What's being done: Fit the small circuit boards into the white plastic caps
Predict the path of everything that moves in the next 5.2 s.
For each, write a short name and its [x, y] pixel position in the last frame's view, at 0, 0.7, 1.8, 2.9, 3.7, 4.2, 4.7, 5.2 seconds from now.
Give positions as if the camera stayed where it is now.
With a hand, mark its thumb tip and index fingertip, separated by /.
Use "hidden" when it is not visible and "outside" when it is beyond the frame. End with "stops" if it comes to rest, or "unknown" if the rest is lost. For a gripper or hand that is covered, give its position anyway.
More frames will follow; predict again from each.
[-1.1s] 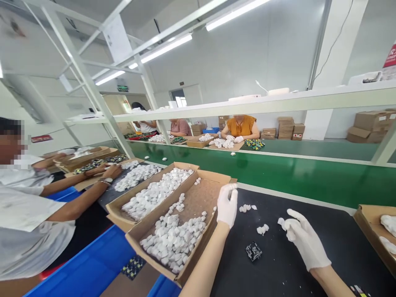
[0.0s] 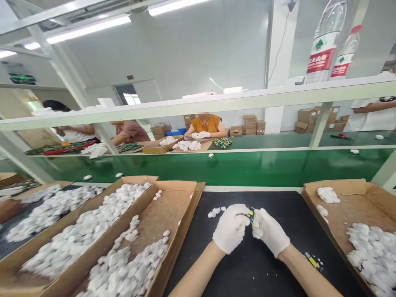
small circuit board with yellow transformer: [250, 215] [247, 220] [249, 226] [246, 228] stops
white plastic cap: [256, 217] [253, 226] [255, 225] [252, 230] [252, 233] [250, 231] stops
left hand: [242, 218]/[248, 224] [248, 228]/[245, 211] [250, 233]/[250, 215] [249, 231]/[251, 218] [250, 233]/[254, 221] [248, 234]/[253, 219] [252, 241]/[251, 221] [251, 236]/[256, 220]
right hand: [257, 210]/[256, 222] [252, 214]/[253, 224] [251, 222]/[242, 216] [249, 221]/[241, 215] [246, 227]/[239, 221] [245, 224]/[239, 220] [243, 226]/[238, 223] [244, 228]/[240, 228]

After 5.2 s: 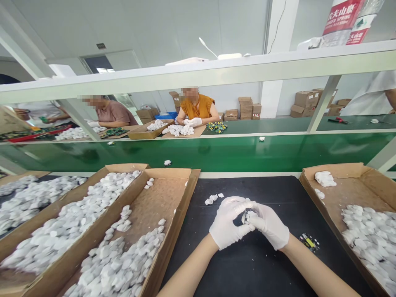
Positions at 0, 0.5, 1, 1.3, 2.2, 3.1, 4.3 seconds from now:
small circuit board with yellow transformer: [246, 217] [242, 214] [242, 209] [246, 211] [244, 212] [244, 218] [244, 218]
white plastic cap: [250, 218] [247, 215] [242, 215] [245, 217] [241, 216] [245, 221] [245, 220]
left hand: [251, 223]/[257, 207] [252, 223]/[250, 207] [245, 217]/[245, 203] [249, 222]/[250, 204] [246, 219]/[247, 198] [254, 226]/[257, 211] [249, 222]/[255, 209]
right hand: [245, 217]/[241, 216] [246, 213]/[239, 212] [245, 213]/[238, 207] [247, 217]/[243, 218] [247, 218]/[241, 223] [242, 216]/[242, 228] [239, 219]/[241, 229]

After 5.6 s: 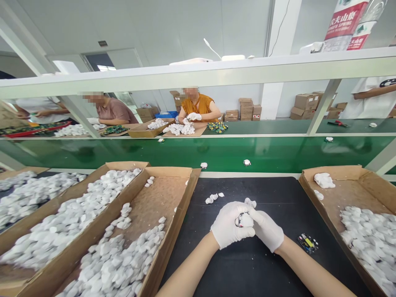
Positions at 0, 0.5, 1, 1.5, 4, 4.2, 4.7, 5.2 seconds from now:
small circuit board with yellow transformer: [241, 219] [241, 220] [239, 216] [244, 222] [281, 173] stops
white plastic cap: [246, 220] [246, 220] [245, 219] [250, 222] [281, 171] stops
left hand: [254, 233]/[255, 216] [255, 230]/[255, 216] [256, 232]/[253, 210] [253, 229]/[259, 215] [219, 197]/[222, 196] [220, 197]/[221, 194] [221, 198]/[225, 196] [228, 202]/[233, 193]
right hand: [248, 207]/[243, 224] [245, 213]/[242, 228] [247, 211]/[243, 228] [250, 210]/[240, 219] [315, 188]/[318, 187] [263, 209]/[259, 193] [249, 201]/[246, 202] [248, 208]/[246, 208]

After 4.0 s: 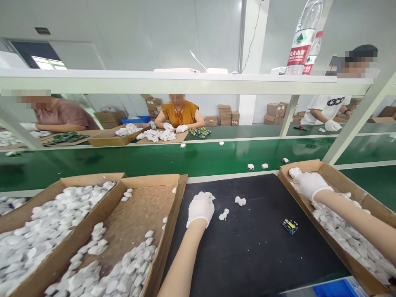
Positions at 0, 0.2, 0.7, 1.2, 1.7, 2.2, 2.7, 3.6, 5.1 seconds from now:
white plastic cap: [241, 201] [241, 201] [236, 194] [235, 199] [234, 200] [239, 200] [238, 200] [235, 203] hidden
left hand: [210, 199]/[213, 197] [211, 199]/[212, 195] [213, 199]/[216, 196] [220, 201]/[224, 193] [234, 201]/[234, 197] [203, 196]/[204, 189] [225, 205]/[229, 202] [235, 198]/[236, 200] [205, 193]/[211, 187]
right hand: [290, 179]/[292, 178] [252, 202]/[247, 189] [239, 198]/[236, 199] [239, 205]/[237, 204] [236, 198]/[235, 200] [237, 196]/[237, 197] [237, 197]/[236, 200] [237, 200]/[235, 204] [243, 193]/[243, 187]

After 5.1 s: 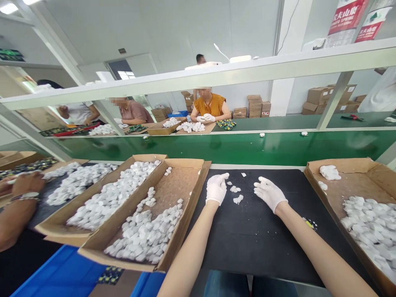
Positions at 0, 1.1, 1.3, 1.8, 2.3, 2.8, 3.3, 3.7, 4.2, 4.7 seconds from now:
small circuit board with yellow transformer: [309, 224] [309, 224] [306, 224] [254, 190] [248, 194] [251, 198] [247, 199] [249, 198] [253, 202] [254, 200]
white plastic cap: hidden [378, 280] [362, 257] [260, 191] [251, 197] [256, 200] [250, 202] [253, 200] [256, 203] [257, 202]
left hand: [222, 179]/[229, 175] [301, 236]/[301, 218] [313, 235]/[310, 220] [260, 195]/[252, 188] [251, 198]/[245, 194] [255, 202]/[255, 192] [260, 214]/[255, 189] [254, 200]/[256, 192] [258, 207]/[260, 193] [262, 210]/[258, 190]
right hand: [258, 184]/[259, 179] outside/[382, 262] [384, 260]/[372, 243] [259, 193]/[258, 187] [249, 195]/[249, 184] [253, 196]/[252, 185] [251, 196]/[244, 190] [253, 194]/[247, 188] [253, 197]/[251, 200] [254, 197]/[253, 202]

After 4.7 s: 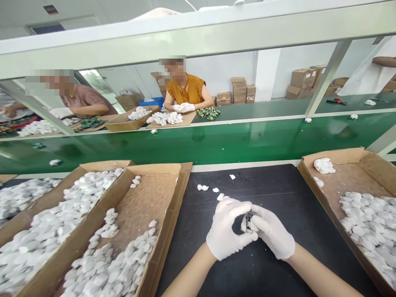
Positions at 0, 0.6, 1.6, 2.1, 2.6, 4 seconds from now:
small circuit board with yellow transformer: [249, 222] [251, 226] [243, 233] [246, 225] [247, 221] [247, 222]
white plastic cap: [253, 225] [255, 225] [247, 231] [249, 226] [252, 226] [250, 223]
left hand: [260, 235]/[253, 208] [261, 234]/[258, 215] [255, 245]/[255, 224] [259, 239]/[257, 205] [258, 242]/[255, 208] [254, 233]/[254, 209]
right hand: [249, 218]/[247, 224] [249, 225]/[245, 227] [241, 236]/[240, 241] [247, 225]/[240, 224] [253, 217]/[258, 232] [256, 219]/[245, 233]

